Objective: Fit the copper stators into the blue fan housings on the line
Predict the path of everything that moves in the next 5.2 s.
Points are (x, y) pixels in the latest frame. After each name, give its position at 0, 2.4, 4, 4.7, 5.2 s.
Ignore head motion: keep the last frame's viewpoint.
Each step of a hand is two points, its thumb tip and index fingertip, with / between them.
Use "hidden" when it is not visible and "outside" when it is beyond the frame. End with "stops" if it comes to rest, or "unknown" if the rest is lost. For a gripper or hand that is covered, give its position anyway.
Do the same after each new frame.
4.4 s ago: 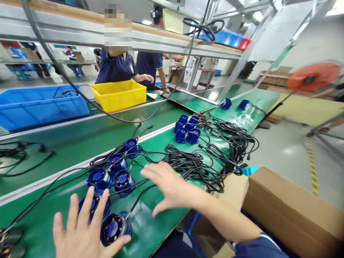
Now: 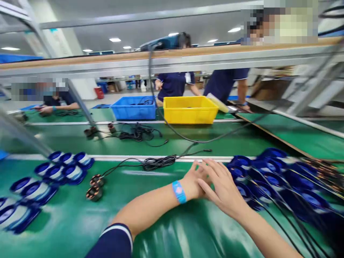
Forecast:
bunch of four copper stators with black cables: (121, 133) (128, 131) (114, 123) (151, 148) (130, 167)
pair of copper stators with black cables: (96, 188) (96, 188) (96, 188) (96, 188) (116, 180)
left hand: (214, 194)/(220, 172) (116, 182)/(121, 169) (127, 166)/(123, 153) (135, 159)/(140, 150) (121, 188)/(124, 179)
right hand: (199, 182)/(196, 165) (147, 142)/(148, 133) (183, 141)/(188, 128) (156, 148)/(157, 144) (131, 174)/(133, 169)

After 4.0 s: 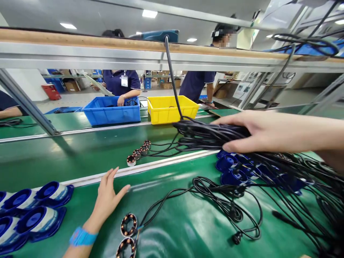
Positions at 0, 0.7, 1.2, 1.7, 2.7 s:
bunch of four copper stators with black cables: (180, 140) (153, 156) (132, 184) (130, 187) (124, 188)
pair of copper stators with black cables: (128, 237) (128, 237) (130, 212) (124, 222) (124, 222)
left hand: (126, 184)/(117, 169) (133, 172)/(136, 159) (128, 217)/(125, 202) (131, 188)/(132, 193) (133, 185)/(132, 176)
right hand: (219, 145)/(210, 130) (153, 153)/(153, 149) (134, 192)/(134, 186) (166, 146)/(167, 145) (136, 176)/(138, 178)

